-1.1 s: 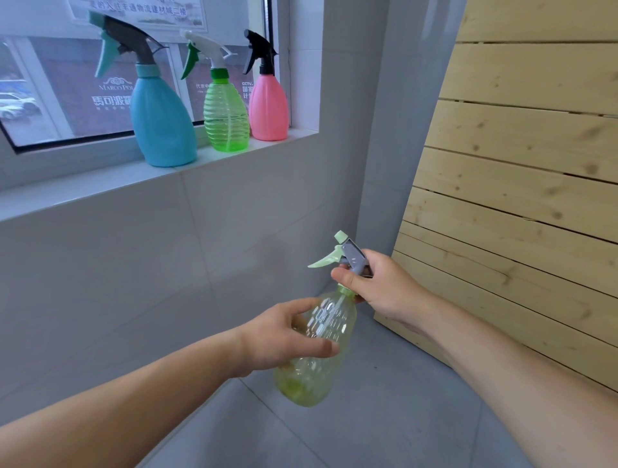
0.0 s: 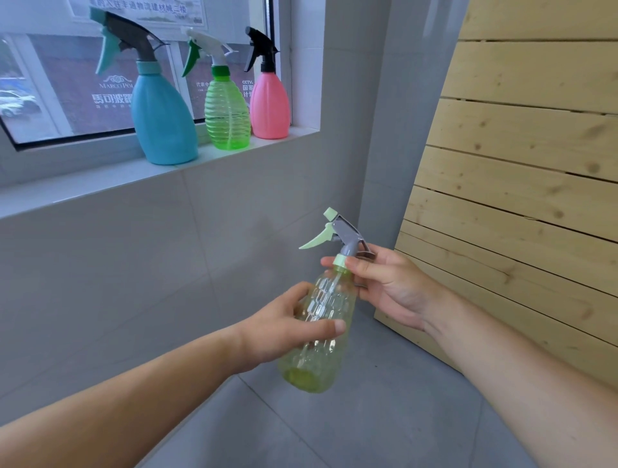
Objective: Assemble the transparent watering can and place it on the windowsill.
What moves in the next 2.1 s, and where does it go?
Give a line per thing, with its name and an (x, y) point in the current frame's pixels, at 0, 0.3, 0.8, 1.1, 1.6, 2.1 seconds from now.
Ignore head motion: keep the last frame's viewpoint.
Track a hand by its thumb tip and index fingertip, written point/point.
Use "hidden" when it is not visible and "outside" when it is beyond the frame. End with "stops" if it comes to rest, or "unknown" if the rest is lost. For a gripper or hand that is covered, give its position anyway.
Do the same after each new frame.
transparent yellow-green spray bottle: (324, 317) (321, 319) (315, 307) (291, 272) (115, 130) (47, 103)
left hand: (343, 328)/(329, 311) (347, 329)/(330, 312) (329, 303)/(323, 290) (295, 283)/(296, 258) (97, 139)/(106, 108) (22, 94)/(21, 91)
right hand: (342, 264)/(332, 255) (338, 263)/(332, 256) (334, 251)/(329, 243) (313, 257)/(318, 241) (143, 173)/(132, 126) (64, 133)/(69, 92)

